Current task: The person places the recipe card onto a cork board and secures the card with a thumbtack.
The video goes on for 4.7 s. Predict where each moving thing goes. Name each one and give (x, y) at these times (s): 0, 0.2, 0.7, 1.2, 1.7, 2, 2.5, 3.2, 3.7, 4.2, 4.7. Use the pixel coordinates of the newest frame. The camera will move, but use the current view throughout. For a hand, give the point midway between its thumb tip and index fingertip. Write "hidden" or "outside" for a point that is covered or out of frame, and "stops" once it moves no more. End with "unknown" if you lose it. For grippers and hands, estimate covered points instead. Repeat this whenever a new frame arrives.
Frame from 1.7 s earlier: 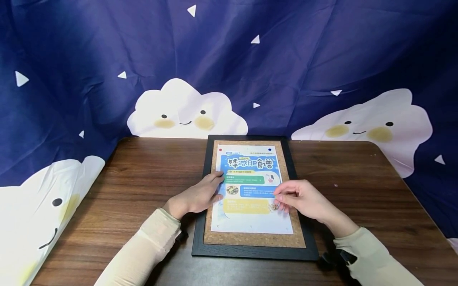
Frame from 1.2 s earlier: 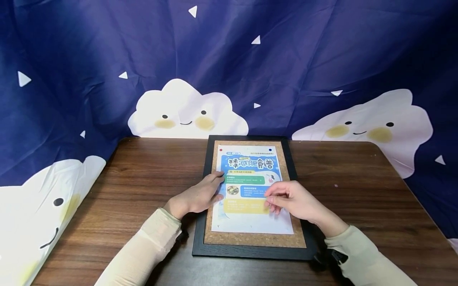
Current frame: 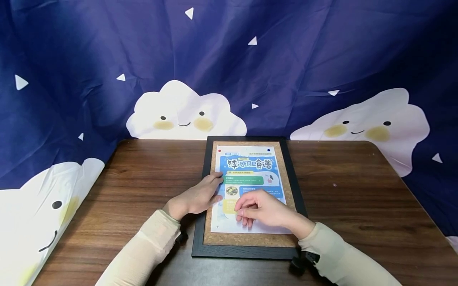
green thumbtack: (235, 212) (232, 214) (223, 220) (219, 221) (216, 225) (215, 226) (215, 227) hidden hidden hidden (217, 229)
right hand: (242, 212) (237, 215) (229, 220) (225, 221) (221, 226) (222, 227) (220, 226) (221, 227) (222, 228) (222, 225) (223, 224)

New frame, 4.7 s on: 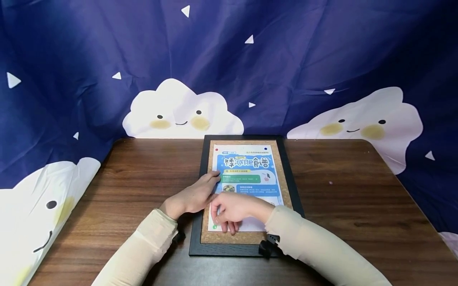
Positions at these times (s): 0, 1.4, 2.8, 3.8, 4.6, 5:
right hand: (220, 222) (258, 204) (301, 190) (329, 179) stops

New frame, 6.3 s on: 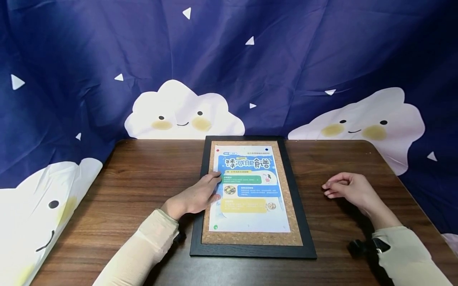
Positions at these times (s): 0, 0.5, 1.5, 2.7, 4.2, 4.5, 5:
pink thumbtack: (326, 185) (324, 182) (313, 192) (302, 206) (283, 226) (283, 227) hidden
right hand: (331, 184) (326, 184) (319, 192) (308, 206) (289, 228) stops

